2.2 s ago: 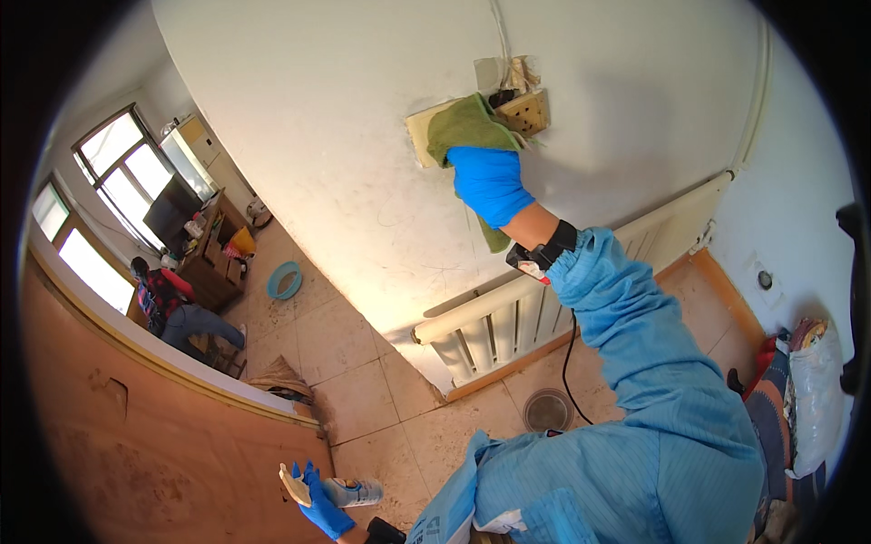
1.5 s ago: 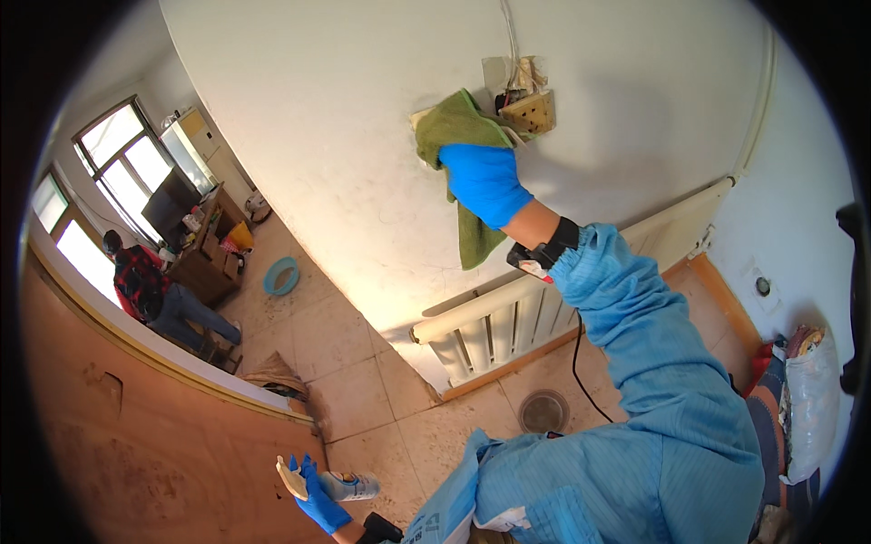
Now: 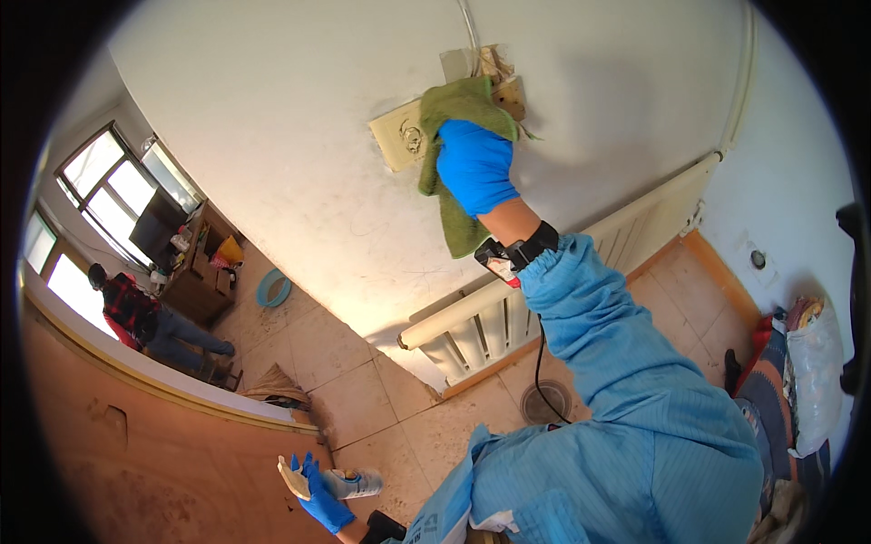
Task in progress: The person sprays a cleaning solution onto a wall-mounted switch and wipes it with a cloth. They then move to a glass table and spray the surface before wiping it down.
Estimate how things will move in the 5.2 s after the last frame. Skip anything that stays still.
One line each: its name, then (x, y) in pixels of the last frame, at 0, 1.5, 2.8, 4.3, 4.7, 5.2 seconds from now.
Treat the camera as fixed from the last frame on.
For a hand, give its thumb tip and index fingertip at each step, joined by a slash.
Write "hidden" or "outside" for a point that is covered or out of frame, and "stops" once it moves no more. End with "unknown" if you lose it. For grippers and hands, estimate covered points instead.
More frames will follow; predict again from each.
green cleaning cloth: (460, 109) (437, 172) (454, 157) (415, 125) (435, 126) (434, 133)
spray bottle of cleaner: (339, 483) (333, 491) (332, 490) (325, 491) (321, 499) (326, 485)
left hand: (308, 465)/(283, 457) (300, 476)/(283, 469) (300, 476)/(279, 468) (294, 474)/(270, 466) (293, 483)/(272, 477) (297, 468)/(275, 459)
right hand: (439, 136)/(436, 127) (425, 198)/(415, 184) (429, 182)/(426, 176) (390, 161)/(395, 158) (397, 158)/(405, 152) (399, 165)/(407, 158)

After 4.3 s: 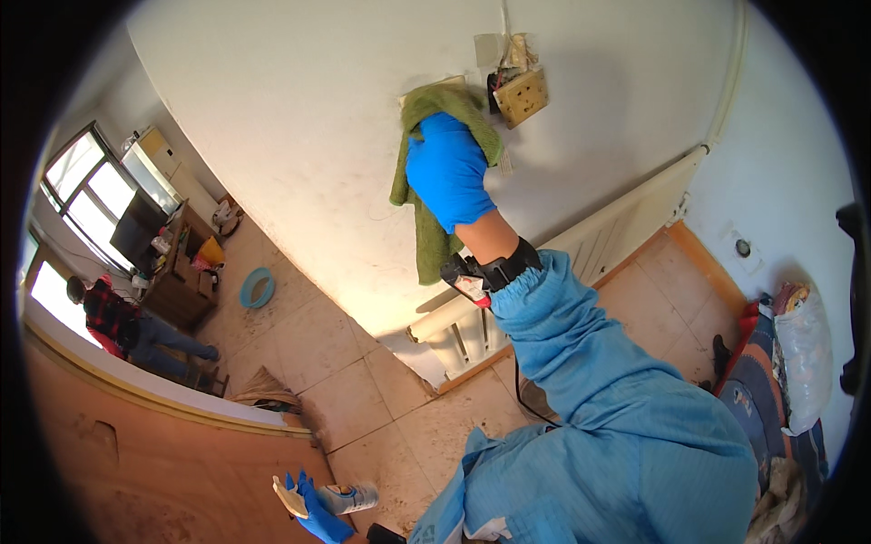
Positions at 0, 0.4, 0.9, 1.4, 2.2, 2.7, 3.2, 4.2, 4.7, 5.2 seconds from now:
green cleaning cloth: (438, 106) (458, 109) (456, 116) (487, 250) (583, 258) (572, 254) (441, 157) (462, 125) (492, 128) (497, 117)
spray bottle of cleaner: (336, 499) (333, 508) (337, 492) (384, 460) (482, 229) (465, 243) (411, 373) (368, 464) stops
left hand: (302, 483)/(275, 476) (302, 493)/(278, 488) (305, 477)/(280, 469) (349, 441)/(318, 433) (463, 165)/(445, 158) (445, 182)/(424, 166) (365, 344)/(322, 330) (312, 459)/(285, 448) (308, 465)/(289, 455) (313, 466)/(293, 456)
right hand: (410, 142)/(415, 139) (417, 140)/(425, 134) (418, 147)/(426, 140) (479, 215)/(475, 200) (575, 250)/(567, 241) (565, 241)/(557, 230) (434, 189)/(431, 177) (448, 149)/(449, 137) (486, 131)/(486, 114) (480, 139)/(476, 122)

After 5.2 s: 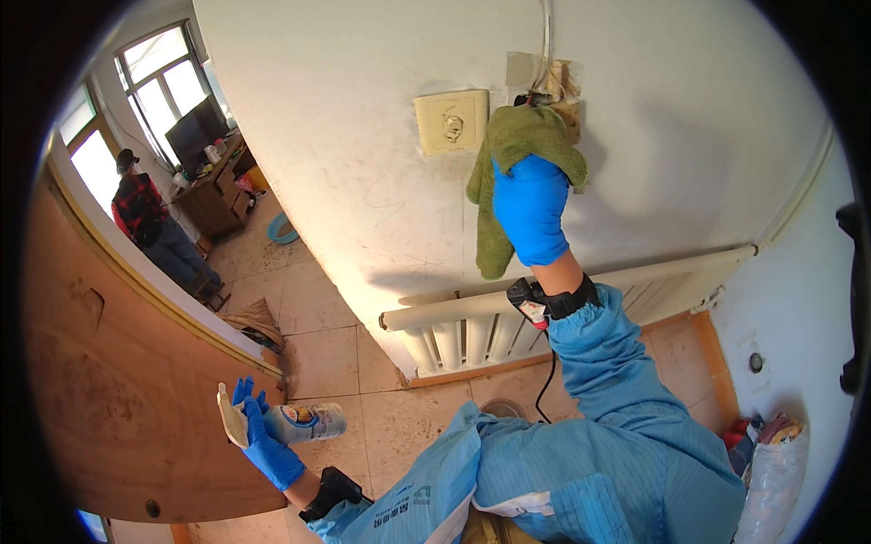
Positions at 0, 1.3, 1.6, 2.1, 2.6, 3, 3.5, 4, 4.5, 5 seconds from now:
green cleaning cloth: (519, 143) (484, 120) (499, 121) (496, 122) (497, 123) (489, 117) (501, 126) (489, 163) (480, 169) (482, 170)
left hand: (244, 399)/(235, 384) (239, 415)/(229, 403) (240, 409)/(230, 397) (241, 414)/(232, 404) (242, 416)/(234, 405) (243, 415)/(233, 403) (244, 413)/(234, 401) (244, 411)/(233, 400) (239, 414)/(230, 404) (249, 402)/(240, 390)
right hand: (493, 161)/(496, 142) (476, 137)/(473, 130) (484, 137)/(482, 124) (487, 133)/(476, 116) (482, 133)/(479, 117) (480, 131)/(473, 114) (494, 145)/(490, 128) (491, 188)/(485, 169) (469, 189)/(464, 170) (473, 188)/(463, 169)

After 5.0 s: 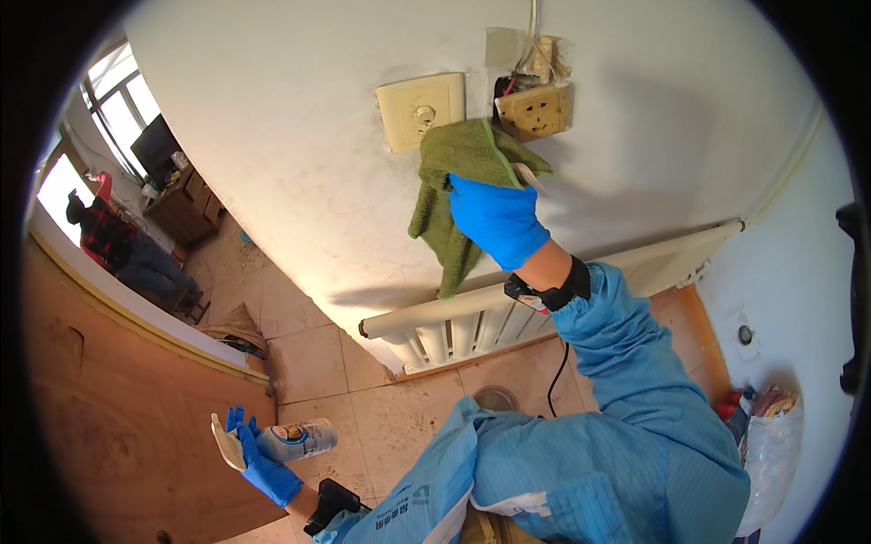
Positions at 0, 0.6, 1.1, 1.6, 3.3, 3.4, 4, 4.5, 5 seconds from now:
green cleaning cloth: (460, 160) (444, 152) (444, 158) (455, 156) (452, 161) (451, 159) (424, 122) (432, 111) (437, 111)
right hand: (451, 181)/(438, 161) (436, 178)/(424, 162) (441, 179)/(427, 161) (449, 175)/(437, 157) (447, 178)/(435, 162) (449, 177)/(437, 161) (422, 157)/(419, 148) (427, 145)/(425, 139) (425, 145)/(426, 141)

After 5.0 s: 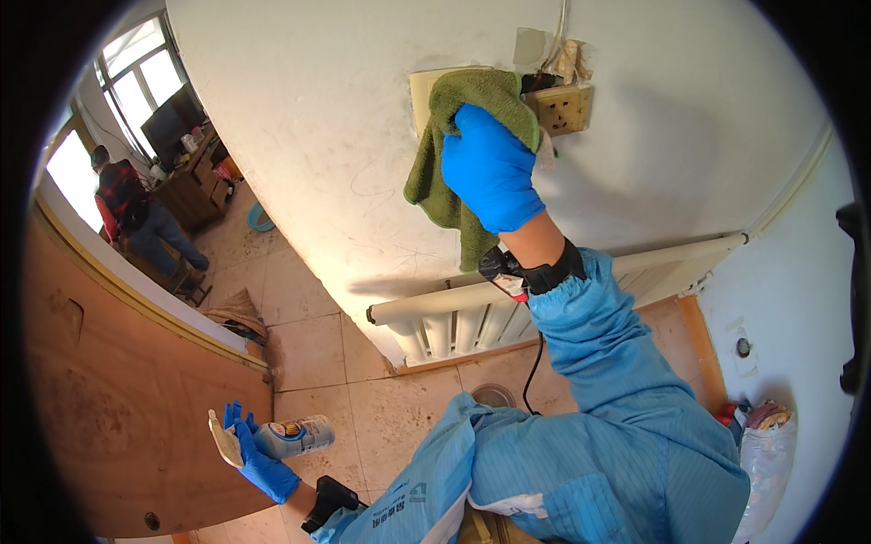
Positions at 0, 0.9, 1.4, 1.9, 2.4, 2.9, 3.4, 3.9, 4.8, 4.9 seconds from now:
green cleaning cloth: (463, 101) (458, 132) (485, 124) (476, 101) (469, 139) (479, 140) (483, 140) (481, 144) (445, 146) (454, 146)
right hand: (449, 134)/(450, 129) (436, 163)/(436, 154) (471, 148)/(468, 137) (458, 137)/(450, 127) (459, 169)/(449, 155) (459, 167)/(452, 149) (462, 165)/(456, 152) (468, 163)/(461, 148) (427, 168)/(421, 161) (434, 169)/(429, 159)

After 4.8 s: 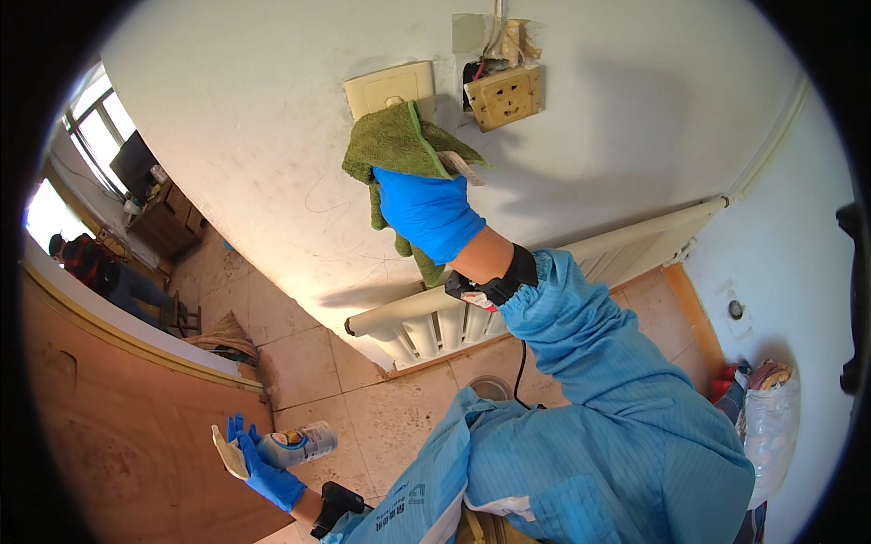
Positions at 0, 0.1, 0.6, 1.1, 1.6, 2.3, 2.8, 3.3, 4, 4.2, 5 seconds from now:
green cleaning cloth: (396, 150) (405, 149) (446, 241) (498, 341) (459, 365) hidden hidden (430, 378) (442, 366) (441, 355) (449, 353)
spray bottle of cleaner: (283, 447) (283, 449) (287, 451) (349, 419) (414, 398) (460, 386) (462, 383) (471, 387) (485, 376) (484, 374) (498, 345)
left hand: (238, 436)/(226, 426) (237, 438)/(224, 427) (240, 436)/(227, 424) (323, 390)/(300, 367) (420, 373)/(404, 347) (485, 400)/(478, 332) (483, 397)/(476, 327) (431, 387)/(426, 363) (433, 374)/(431, 359) (418, 364)/(419, 352) (431, 338)/(433, 325)
right hand: (380, 174)/(374, 168) (388, 175)/(382, 166) (434, 238)/(442, 229) (496, 334)/(499, 321) (468, 352)/(446, 340) (464, 414)/(432, 383) (454, 413)/(423, 377) (483, 403)/(447, 372) (498, 390)/(462, 356) (498, 389)/(462, 344) (503, 361)/(480, 302)

